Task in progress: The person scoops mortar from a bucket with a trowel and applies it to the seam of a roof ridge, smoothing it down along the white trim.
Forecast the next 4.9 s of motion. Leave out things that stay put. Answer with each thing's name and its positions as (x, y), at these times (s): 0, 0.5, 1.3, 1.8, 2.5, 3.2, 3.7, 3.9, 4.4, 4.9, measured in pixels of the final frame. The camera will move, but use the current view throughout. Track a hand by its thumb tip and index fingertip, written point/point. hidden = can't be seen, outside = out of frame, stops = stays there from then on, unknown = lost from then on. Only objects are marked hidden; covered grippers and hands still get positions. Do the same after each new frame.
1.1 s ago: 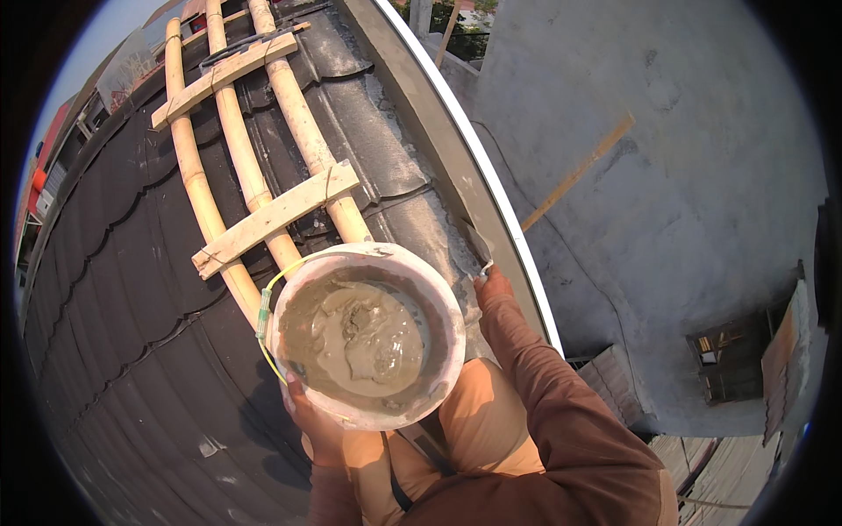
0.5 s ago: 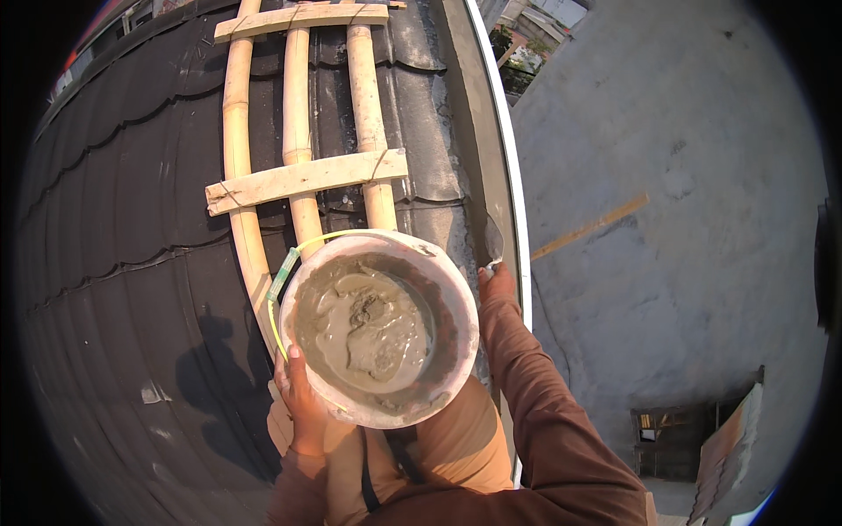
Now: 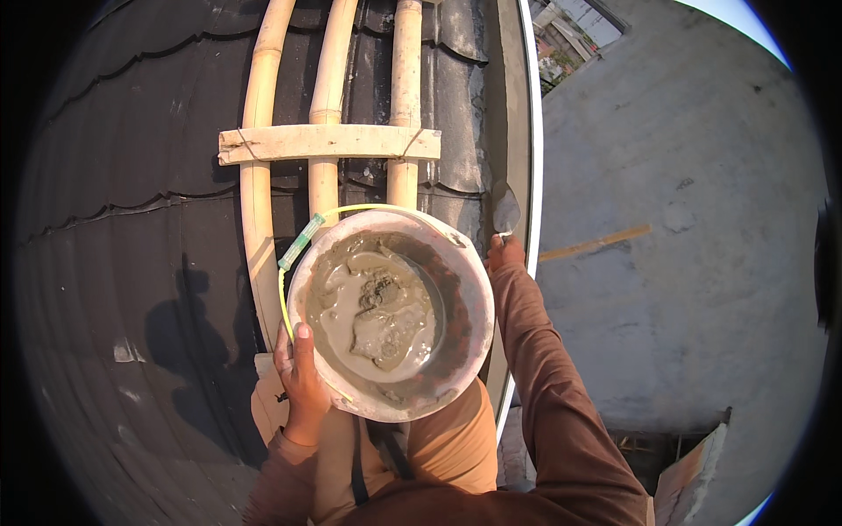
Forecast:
metal trowel: (505, 218) (502, 254) (505, 176) (522, 165) (519, 165) (520, 205) (518, 150) (510, 157) (532, 240) (532, 275)
left hand: (299, 331)/(302, 311) (299, 332)/(308, 312) (304, 332)/(312, 310) (307, 332)/(314, 309) (317, 332)/(320, 306) (312, 331)/(316, 303) (317, 332)/(317, 304) (314, 334)/(314, 308) (314, 329)/(317, 303) (281, 303)/(251, 281)
right hand: (491, 238)/(495, 244) (488, 277)/(494, 280) (497, 190)/(497, 200) (510, 188)/(516, 194) (513, 175)/(520, 187) (510, 225)/(518, 228) (519, 157)/(523, 170) (499, 165)/(505, 170) (535, 270)/(541, 286) (506, 329)/(505, 332)

